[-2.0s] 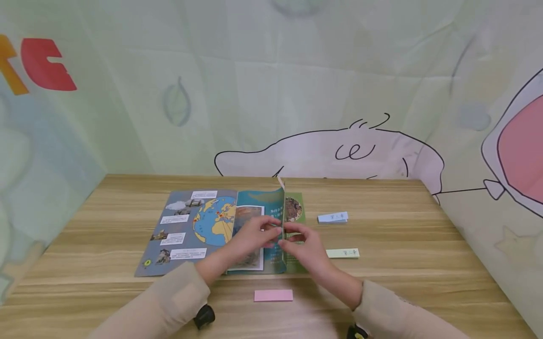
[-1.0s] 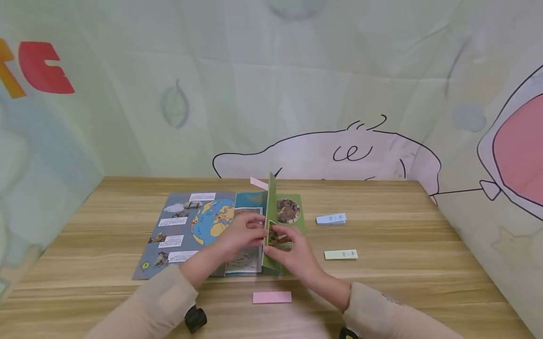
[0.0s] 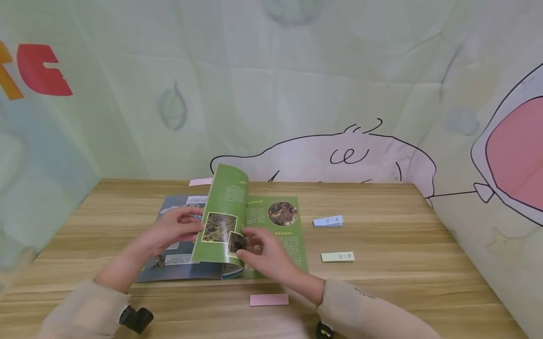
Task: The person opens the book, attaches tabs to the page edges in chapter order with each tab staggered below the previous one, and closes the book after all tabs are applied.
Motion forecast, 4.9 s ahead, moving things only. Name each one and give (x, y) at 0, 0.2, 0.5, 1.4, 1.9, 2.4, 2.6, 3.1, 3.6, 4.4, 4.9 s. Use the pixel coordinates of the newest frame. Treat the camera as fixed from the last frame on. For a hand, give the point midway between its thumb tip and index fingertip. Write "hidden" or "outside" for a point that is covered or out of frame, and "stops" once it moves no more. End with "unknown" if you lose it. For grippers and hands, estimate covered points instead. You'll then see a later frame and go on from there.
left hand: (197, 219) (187, 221) (171, 225) (143, 239) (142, 241) (155, 238) (188, 240) (207, 225) (210, 216) (219, 217) (236, 236)
right hand: (230, 241) (224, 245) (217, 254) (202, 272) (199, 276) unknown

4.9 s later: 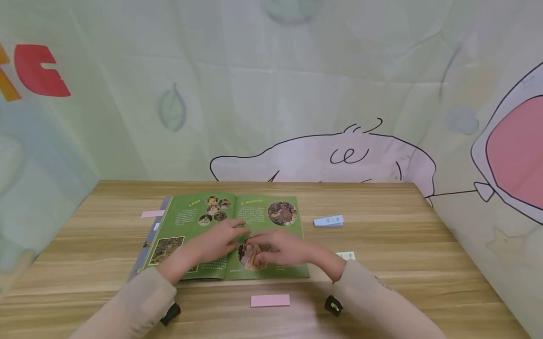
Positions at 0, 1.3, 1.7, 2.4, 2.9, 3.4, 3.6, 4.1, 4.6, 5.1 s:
left hand: (235, 236) (247, 263) stops
right hand: (242, 247) (291, 233) (293, 235) (294, 233) (291, 234) (290, 233) (289, 231) (287, 227) (280, 224) (269, 223)

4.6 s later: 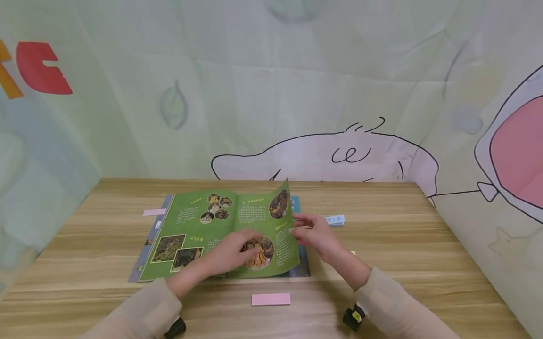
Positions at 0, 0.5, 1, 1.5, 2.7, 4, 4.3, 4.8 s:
left hand: (252, 241) (252, 229) (255, 218) (251, 216) (210, 214) (158, 221) (153, 224) (149, 227)
right hand: (281, 223) (271, 222) (258, 224) (248, 226) (235, 234) (214, 265) (210, 270) (207, 275)

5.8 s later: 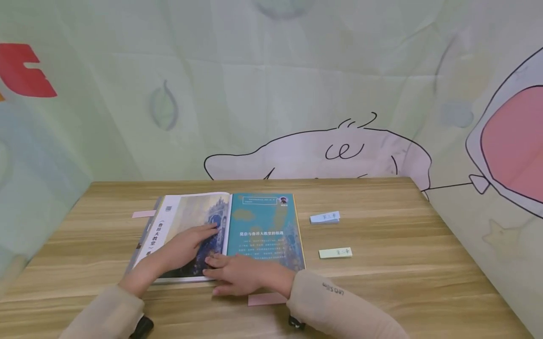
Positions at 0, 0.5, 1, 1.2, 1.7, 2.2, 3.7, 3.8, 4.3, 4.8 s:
left hand: (203, 232) (211, 215) (214, 207) (215, 206) (233, 207) (252, 218) (305, 249) (308, 250) (314, 256) (312, 257)

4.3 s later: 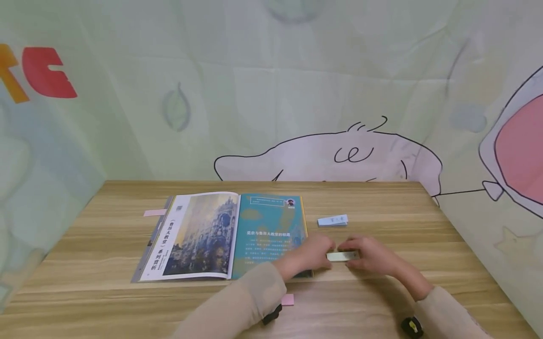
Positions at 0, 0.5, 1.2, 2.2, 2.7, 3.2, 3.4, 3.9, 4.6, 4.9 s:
pale green sticky tab pad: (342, 256) (341, 256) (333, 251) (316, 262) (307, 274) (301, 279) (300, 279) (299, 278) (294, 281) (292, 284)
left hand: (321, 259) (319, 260) (311, 255) (296, 268) (289, 278) (284, 284) (284, 284) (283, 282) (279, 282) (276, 284)
right hand: (331, 255) (330, 258) (321, 252) (306, 261) (299, 272) (294, 277) stops

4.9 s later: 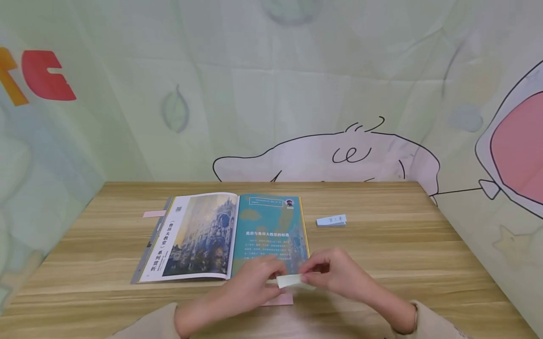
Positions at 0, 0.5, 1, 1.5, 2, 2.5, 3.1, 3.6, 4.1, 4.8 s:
pale green sticky tab pad: (291, 283) (284, 307) (274, 314) stops
single pale green sticky tab: (294, 280) (298, 271) (301, 261) (305, 251) (307, 238) (303, 222) stops
left hand: (275, 283) (264, 307) (253, 315) (253, 316) (262, 281) (276, 244) (283, 232) (288, 234) (291, 233) (293, 229)
right hand: (288, 276) (293, 267) (297, 259) (301, 248) (300, 235) (297, 219) stops

